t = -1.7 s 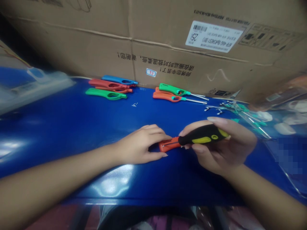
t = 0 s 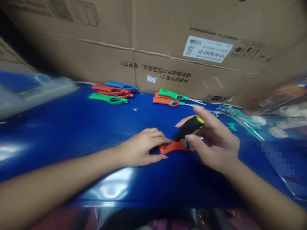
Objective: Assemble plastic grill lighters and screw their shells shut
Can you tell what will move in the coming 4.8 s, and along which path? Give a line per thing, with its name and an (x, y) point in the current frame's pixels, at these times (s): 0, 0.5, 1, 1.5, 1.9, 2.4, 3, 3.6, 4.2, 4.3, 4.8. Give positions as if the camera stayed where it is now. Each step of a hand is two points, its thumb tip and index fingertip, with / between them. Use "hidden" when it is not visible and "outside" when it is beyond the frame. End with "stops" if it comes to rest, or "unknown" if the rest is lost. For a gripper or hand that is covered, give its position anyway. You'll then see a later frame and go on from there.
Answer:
black and yellow screwdriver: (187, 129) (191, 141) (188, 133) (191, 141) (192, 140) (191, 134) (193, 140) (192, 140) (192, 139) (194, 137) (190, 126)
right hand: (186, 137)/(195, 107) (186, 148)/(190, 124) (193, 140)/(195, 112) (186, 144)/(189, 124) (187, 146)/(190, 123) (200, 142)/(193, 116) (193, 147)/(189, 120) (188, 147)/(187, 124) (197, 142)/(191, 123) (194, 140)/(191, 120) (196, 129)/(193, 103)

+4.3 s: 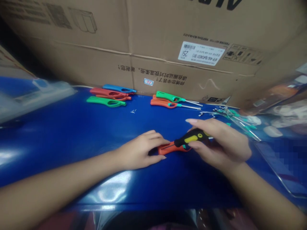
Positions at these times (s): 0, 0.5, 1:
black and yellow screwdriver: (189, 137) (185, 127) (187, 140)
right hand: (190, 140)/(185, 121) (191, 130)/(188, 105) (187, 147)/(181, 127)

